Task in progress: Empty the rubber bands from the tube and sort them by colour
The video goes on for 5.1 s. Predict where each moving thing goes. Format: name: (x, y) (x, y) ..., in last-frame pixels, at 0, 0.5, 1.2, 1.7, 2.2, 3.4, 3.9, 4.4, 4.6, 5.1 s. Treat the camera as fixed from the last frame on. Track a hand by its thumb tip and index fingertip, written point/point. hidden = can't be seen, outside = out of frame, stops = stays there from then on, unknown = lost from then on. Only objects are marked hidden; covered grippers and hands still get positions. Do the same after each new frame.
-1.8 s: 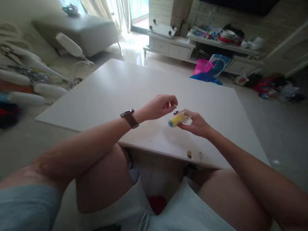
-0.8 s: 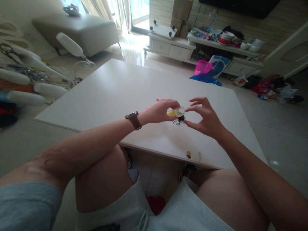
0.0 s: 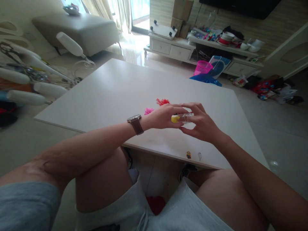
clear plastic tube: (182, 118) (180, 115) (175, 121) (175, 121) (175, 122) (175, 125) (175, 125) (176, 120) stops
left hand: (182, 124)/(188, 120) (184, 120)/(186, 113) (149, 110)/(150, 106) (149, 112)/(149, 111) (156, 107)/(154, 108) (169, 116)/(169, 119) (169, 113)/(173, 117) (165, 106)/(168, 106) (156, 105)/(158, 104) (151, 117)/(152, 115)
right hand: (181, 127)/(175, 121) (182, 122)/(183, 111) (174, 125)/(174, 116) (174, 126)/(174, 117) (174, 126)/(174, 119) (173, 128)/(172, 121) (173, 127)/(172, 121) (173, 123)/(176, 117) (175, 124)/(178, 116) (176, 124)/(177, 117)

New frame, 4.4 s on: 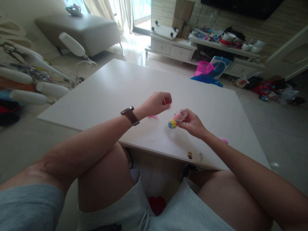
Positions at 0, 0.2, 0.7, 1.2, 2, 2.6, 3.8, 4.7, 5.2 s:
left hand: (167, 106)/(170, 106) (158, 105)/(159, 104) (152, 117)/(153, 115) (152, 115)/(153, 116) (169, 114)/(170, 117) (174, 118)/(171, 122) (148, 111)/(149, 109) (150, 109)/(148, 109) (152, 110)/(150, 107)

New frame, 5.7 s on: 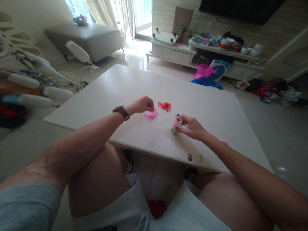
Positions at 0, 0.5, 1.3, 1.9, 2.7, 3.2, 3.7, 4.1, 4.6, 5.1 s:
left hand: (154, 111)/(151, 110) (170, 116)/(167, 116) (170, 117)/(171, 121) (173, 115)/(174, 119) (174, 129)/(175, 129) (174, 122)/(176, 122) (150, 115)/(149, 112) (150, 119)/(150, 116) (149, 118)/(149, 118) (153, 115)/(152, 115)

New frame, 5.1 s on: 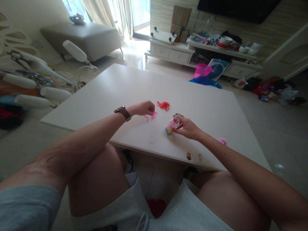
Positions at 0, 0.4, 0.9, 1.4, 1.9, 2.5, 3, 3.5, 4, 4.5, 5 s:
bunch of pink rubber bands: (153, 116) (158, 112) (172, 117) (175, 120) (174, 122) (175, 120) (175, 120) hidden hidden hidden hidden
left hand: (152, 115)/(151, 114) (157, 114)/(156, 114) (171, 118)/(169, 119) (174, 118)/(171, 124) (174, 118)/(172, 124) (175, 118)/(176, 123) (176, 118)/(177, 122) (174, 124)/(172, 127) (175, 123)/(172, 126) (154, 116)/(155, 109) (152, 117)/(153, 117)

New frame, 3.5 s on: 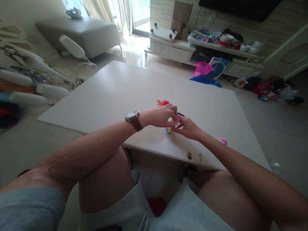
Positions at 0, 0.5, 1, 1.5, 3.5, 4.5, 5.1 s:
left hand: (176, 124)/(173, 127) (177, 123)/(173, 126) (154, 115)/(155, 108) (152, 116)/(153, 116) (175, 117)/(179, 121) (174, 129)/(173, 129) (156, 125)/(159, 112)

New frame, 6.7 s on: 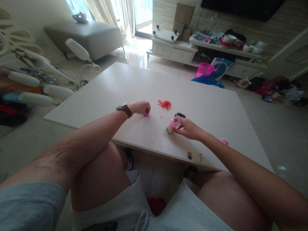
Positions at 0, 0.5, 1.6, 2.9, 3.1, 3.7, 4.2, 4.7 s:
left hand: (146, 116)/(147, 115) (147, 116)/(148, 115) (160, 112)/(161, 114) unknown

